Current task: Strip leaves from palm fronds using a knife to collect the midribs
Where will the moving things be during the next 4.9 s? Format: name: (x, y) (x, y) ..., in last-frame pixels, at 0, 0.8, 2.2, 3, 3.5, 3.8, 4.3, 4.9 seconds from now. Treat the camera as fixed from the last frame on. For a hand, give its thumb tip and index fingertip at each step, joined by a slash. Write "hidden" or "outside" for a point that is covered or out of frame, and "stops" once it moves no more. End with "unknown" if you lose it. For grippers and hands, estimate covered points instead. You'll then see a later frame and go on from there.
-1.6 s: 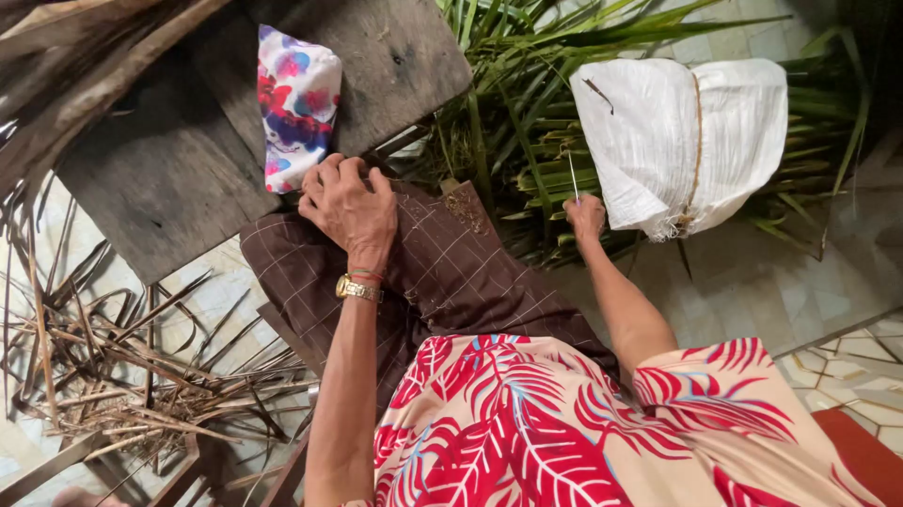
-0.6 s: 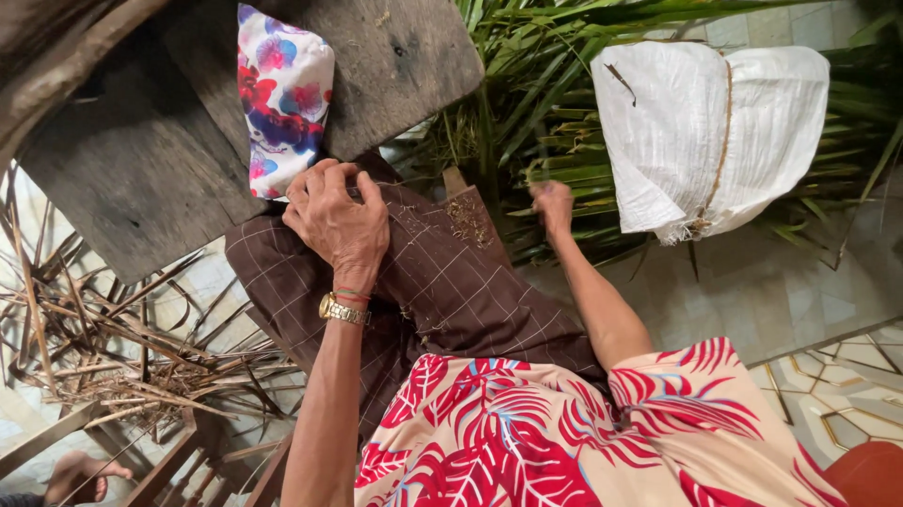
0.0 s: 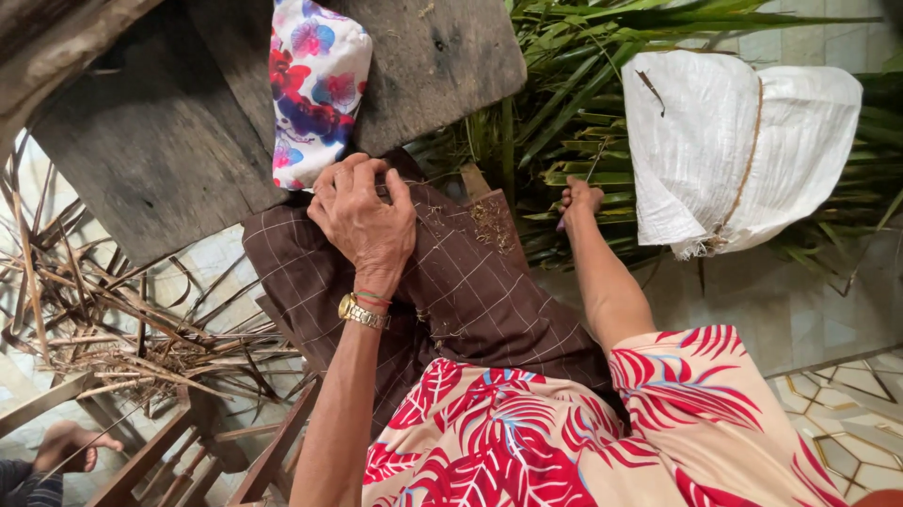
purple-handled knife: (581, 186) (596, 197) (582, 270) (444, 313) (431, 341) (432, 347) (430, 344) (423, 283)
green palm leaflet with midrib: hidden hidden (551, 271) (449, 242) (457, 219) (437, 252) (438, 255) (412, 289)
left hand: (394, 177)/(383, 172) (386, 178)/(377, 177) (465, 259)/(457, 256) (325, 370)/(337, 354) (359, 334)/(365, 329) (357, 350)/(361, 350) (369, 341)/(369, 343) (352, 374)/(350, 373)
right hand: (569, 176)/(568, 184) (581, 189)/(583, 196) (551, 266)/(555, 253) (461, 342)/(459, 307) (457, 365)/(450, 336) (460, 369)/(450, 342) (453, 363)/(446, 340) (451, 308)/(447, 286)

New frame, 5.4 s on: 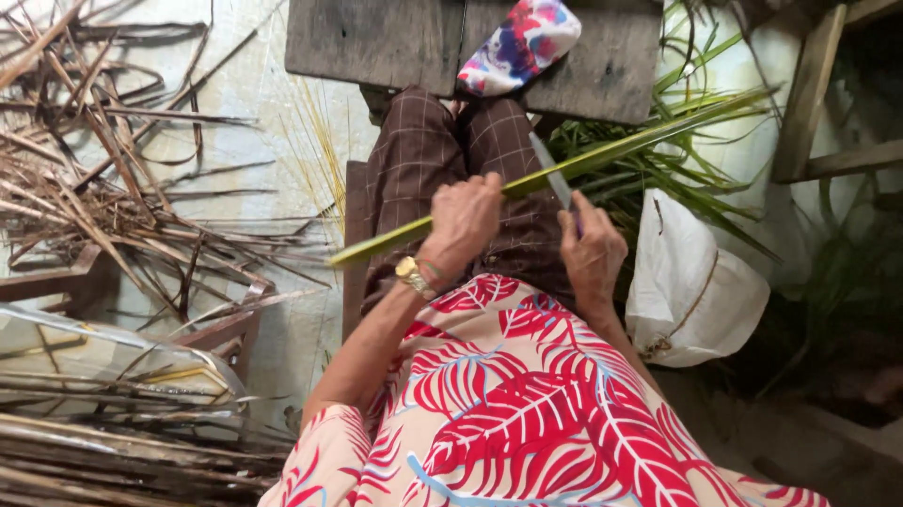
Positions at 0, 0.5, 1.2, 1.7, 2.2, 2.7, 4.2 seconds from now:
purple-handled knife: (559, 184) (616, 168) (708, 187) (667, 224) (610, 190) (633, 206) (596, 238)
green palm leaflet with midrib: (550, 176) (530, 195) (507, 202) (582, 71) (631, 117) (626, 134) (624, 157)
left hand: (492, 199)/(491, 192) (465, 224)/(468, 223) (463, 212)/(452, 219) (518, 164)/(519, 160) (623, 125)/(628, 119) (612, 205)/(622, 211) (558, 202)/(563, 203)
right hand: (561, 215)/(574, 193) (612, 194)/(628, 181) (700, 206)/(709, 198) (652, 223)/(636, 225) (573, 203)/(574, 224) (628, 189)/(629, 194) (587, 206)/(587, 184)

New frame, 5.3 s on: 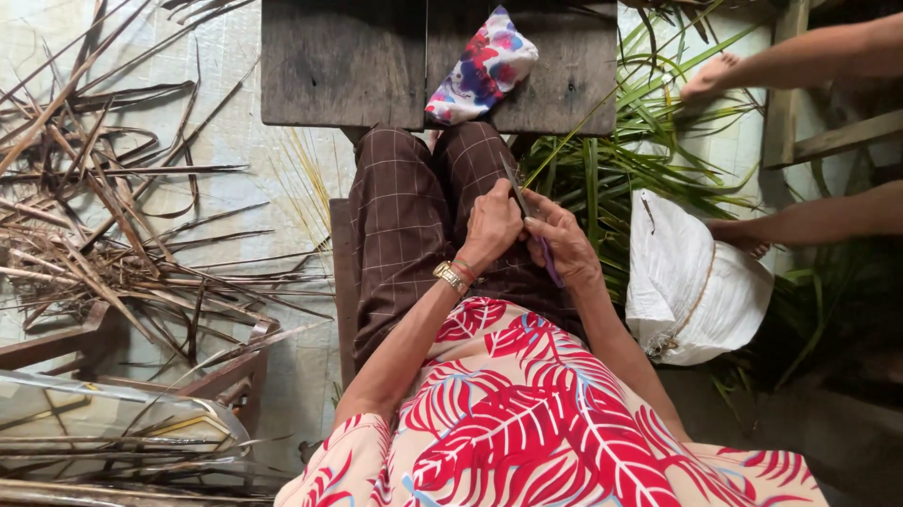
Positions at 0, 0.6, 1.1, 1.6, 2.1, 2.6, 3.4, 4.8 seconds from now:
green palm leaflet with midrib: (564, 141) (600, 124) (598, 121) (588, 134) (565, 157) (568, 157) (508, 214) (502, 215)
left hand: (510, 201)/(512, 195) (519, 207)/(521, 202) (516, 205)/(515, 201) (507, 211)/(504, 210) (477, 244)/(475, 240) (497, 221)/(495, 221) (434, 268)/(434, 270) (505, 209)/(508, 213)

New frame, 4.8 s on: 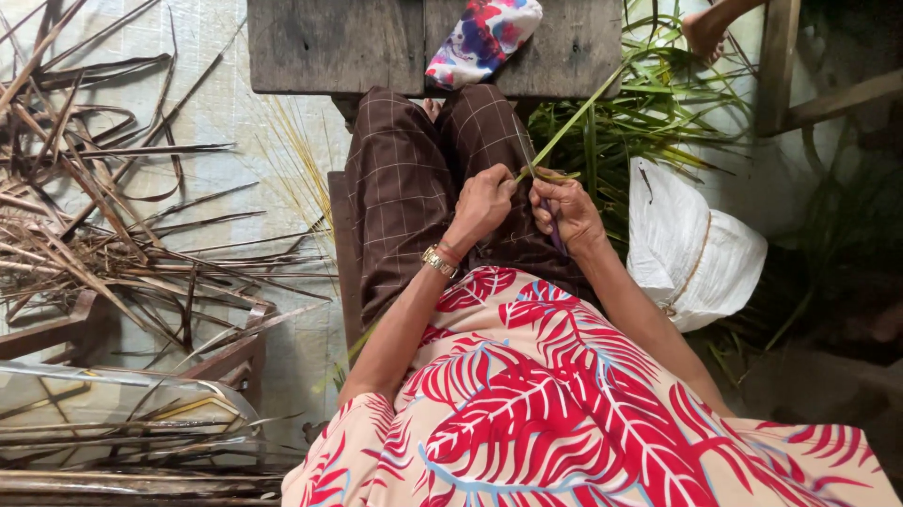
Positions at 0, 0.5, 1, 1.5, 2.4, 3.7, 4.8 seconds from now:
purple-handled knife: (540, 190) (545, 185) (543, 188) (544, 185) (523, 188) (550, 163) (523, 175)
green palm leaflet with midrib: (508, 187) (455, 238) (443, 247) (426, 259) (476, 203) (549, 136) (571, 95)
left hand: (511, 181)/(514, 185) (457, 239)/(459, 246) (504, 196)/(511, 198) (476, 230)/(478, 238) (502, 186)/(508, 178) (465, 204)/(470, 202) (511, 178)/(520, 171)
right hand: (533, 181)/(531, 170) (540, 178)/(537, 169) (535, 179)/(533, 167) (541, 177)/(535, 165) (518, 192)/(511, 167) (540, 150)/(535, 135) (523, 183)/(522, 167)

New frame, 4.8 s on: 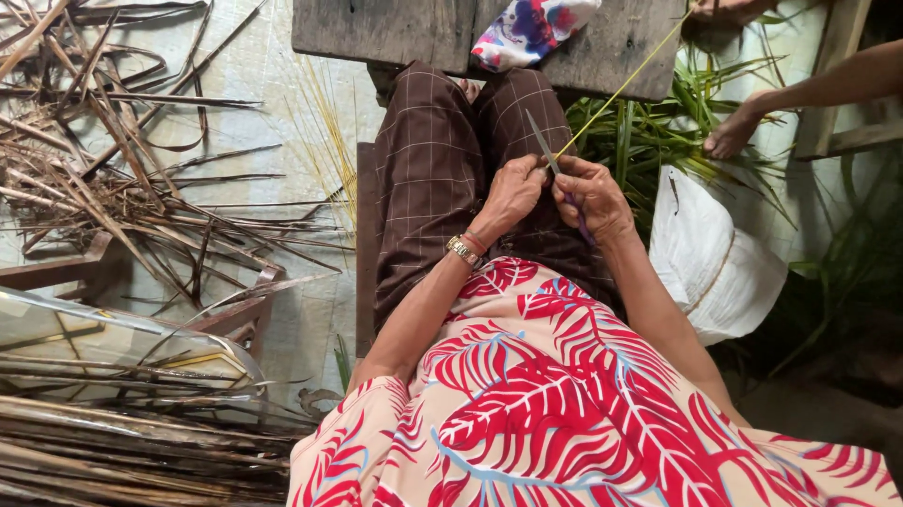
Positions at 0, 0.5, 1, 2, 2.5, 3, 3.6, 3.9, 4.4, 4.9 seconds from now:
purple-handled knife: (556, 169) (553, 173) (568, 170) (568, 179) (568, 181) (570, 181) stops
green palm leaflet with midrib: (618, 92) (606, 95) (604, 105) (572, 151) (540, 175) (502, 209) (480, 219) (472, 228) (438, 247) (439, 245)
left hand: (544, 171)/(553, 164) (534, 185)/(542, 192) (515, 216)/(518, 227) (486, 229)/(488, 234) (538, 178)/(541, 184) (493, 222)/(490, 226) (547, 172)/(550, 175) (527, 198)/(527, 199) (542, 184)/(545, 187) (524, 194)/(526, 195)
right hand: (555, 177)/(556, 161) (551, 178)/(552, 166) (562, 165)/(553, 154) (562, 170)/(558, 157) (564, 167)/(559, 158) (566, 166)/(561, 156) (565, 168)/(560, 156) (567, 169)/(562, 157) (567, 167)/(559, 153) (576, 166)/(570, 156)

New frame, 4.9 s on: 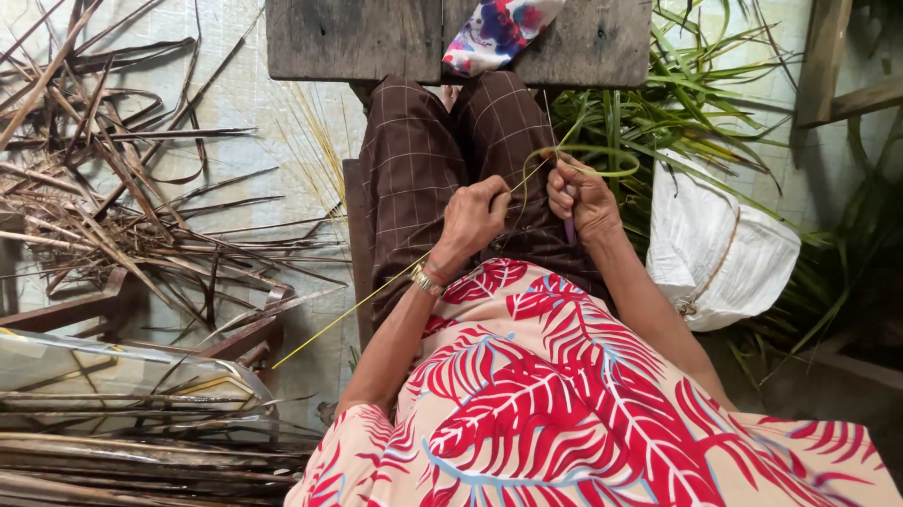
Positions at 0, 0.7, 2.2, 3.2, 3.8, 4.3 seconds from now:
purple-handled knife: (560, 176) (644, 177) (563, 169) (621, 159) (546, 190) (540, 183)
green palm leaflet with midrib: (430, 253) (414, 250) (544, 177) (617, 148) (606, 116) (595, 109)
left hand: (508, 196)/(510, 196) (498, 172)/(497, 170) (588, 222)/(596, 181) (496, 210)/(505, 215) (525, 190)/(528, 194) (516, 180)/(519, 194)
right hand: (559, 162)/(552, 153) (640, 167)/(647, 162) (554, 162)/(557, 160) (615, 164)/(611, 147) (540, 194)/(540, 178) (534, 184)/(528, 173)

